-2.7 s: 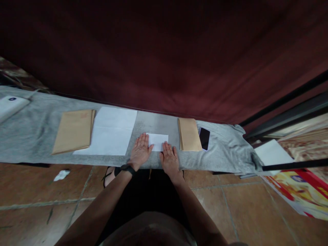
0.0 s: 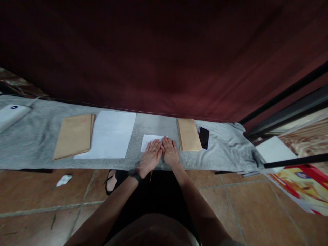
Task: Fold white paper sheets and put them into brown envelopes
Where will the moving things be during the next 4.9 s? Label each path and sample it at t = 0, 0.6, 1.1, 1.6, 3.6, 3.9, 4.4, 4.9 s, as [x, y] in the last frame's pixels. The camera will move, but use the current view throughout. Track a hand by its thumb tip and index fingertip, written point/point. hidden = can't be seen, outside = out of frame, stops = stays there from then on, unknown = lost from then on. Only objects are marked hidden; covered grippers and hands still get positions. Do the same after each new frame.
left hand: [160, 151]/[160, 143] [159, 146]/[153, 137] [152, 148]/[144, 139] [148, 148]/[143, 139] unknown
right hand: [162, 148]/[163, 140] [162, 147]/[164, 139] [162, 147]/[165, 138] [151, 153]/[153, 145] [163, 154]/[162, 145] [153, 158]/[154, 148] [156, 159]/[154, 148] [162, 158]/[164, 149]

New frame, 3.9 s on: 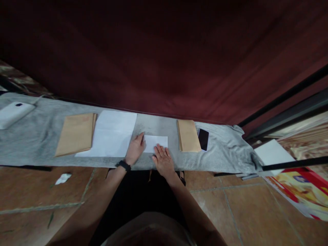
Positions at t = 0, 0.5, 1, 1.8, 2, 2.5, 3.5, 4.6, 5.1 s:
left hand: [145, 143]/[145, 134] [160, 160]/[155, 148] [154, 162]/[146, 150] [155, 153]/[154, 143] [153, 152]/[149, 142] [151, 152]/[148, 142] [156, 146]/[152, 138] [154, 146]/[151, 138] [145, 150]/[141, 142]
right hand: [153, 158]/[154, 148] [156, 158]/[155, 148] [162, 158]/[164, 149] [158, 151]/[159, 144] [159, 151]/[163, 143] [155, 147]/[156, 139] [158, 146]/[161, 139] [162, 147]/[167, 139] [162, 147]/[167, 139]

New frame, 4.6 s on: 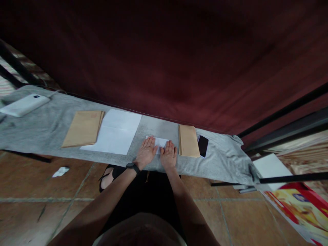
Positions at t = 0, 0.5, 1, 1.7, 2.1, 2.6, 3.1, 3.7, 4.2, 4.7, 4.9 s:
left hand: [156, 147]/[153, 139] [146, 150]/[143, 141] [156, 160]/[154, 150] [156, 162]/[157, 152] [156, 162]/[157, 153] [157, 157]/[157, 149] [154, 149]/[153, 139] [149, 159]/[151, 150] [147, 160]/[145, 150] [147, 150]/[144, 145] [146, 149]/[145, 145]
right hand: [163, 149]/[168, 142] [163, 149]/[168, 142] [163, 149]/[168, 142] [159, 150]/[161, 141] [159, 153]/[159, 145] [158, 163]/[157, 155] [157, 163]/[157, 154] [156, 161]/[157, 153] [160, 161]/[162, 152] stops

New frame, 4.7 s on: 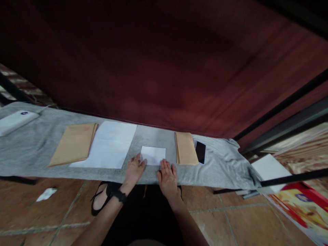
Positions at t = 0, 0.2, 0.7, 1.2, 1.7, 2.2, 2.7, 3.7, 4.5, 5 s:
folded white paper: [153, 156] [152, 157] [156, 157] [157, 155] [159, 155] [159, 161] stops
left hand: [143, 161]/[141, 156] [143, 160]/[142, 156] [151, 160]/[149, 161] [154, 166]/[153, 160] [150, 163]/[148, 163] [151, 165]/[151, 160] [144, 161]/[146, 152] [153, 168]/[148, 159] [155, 164]/[151, 154] [155, 167]/[154, 157]
right hand: [159, 173]/[161, 162] [159, 172]/[161, 162] [161, 168]/[161, 157] [158, 163]/[156, 162] [170, 158]/[166, 158] [154, 173]/[150, 164] [157, 170]/[159, 160] [164, 168]/[166, 160] [162, 162]/[167, 154] [162, 165]/[165, 157]

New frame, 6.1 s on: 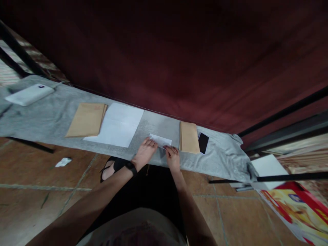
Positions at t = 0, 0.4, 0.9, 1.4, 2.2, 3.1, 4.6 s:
left hand: [154, 148]/[158, 147] [152, 137]/[151, 133] [151, 142]/[152, 139] [162, 146]/[161, 140] [153, 146]/[150, 137] [153, 146]/[153, 138] [159, 151]/[163, 147]
right hand: [167, 151]/[164, 147] [172, 139]/[169, 138] [158, 148]/[159, 140] [161, 149]/[162, 141] [164, 142]/[164, 137] [167, 153]/[162, 148] [168, 149]/[170, 142]

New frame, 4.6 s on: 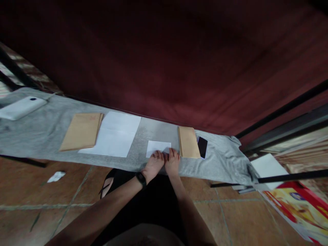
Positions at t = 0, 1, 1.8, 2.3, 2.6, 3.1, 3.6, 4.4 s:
left hand: [159, 160]/[163, 155] [158, 157]/[157, 160] [157, 161]/[161, 150] [158, 161]/[160, 151] [155, 158]/[155, 148] [160, 154]/[161, 146] [156, 154]/[156, 145] [150, 153]/[148, 146]
right hand: [168, 156]/[169, 149] [165, 153]/[165, 149] [157, 158]/[158, 150] [159, 161]/[162, 152] [161, 163]/[164, 153] [163, 162]/[165, 154] [159, 153]/[164, 145] [162, 160]/[164, 151]

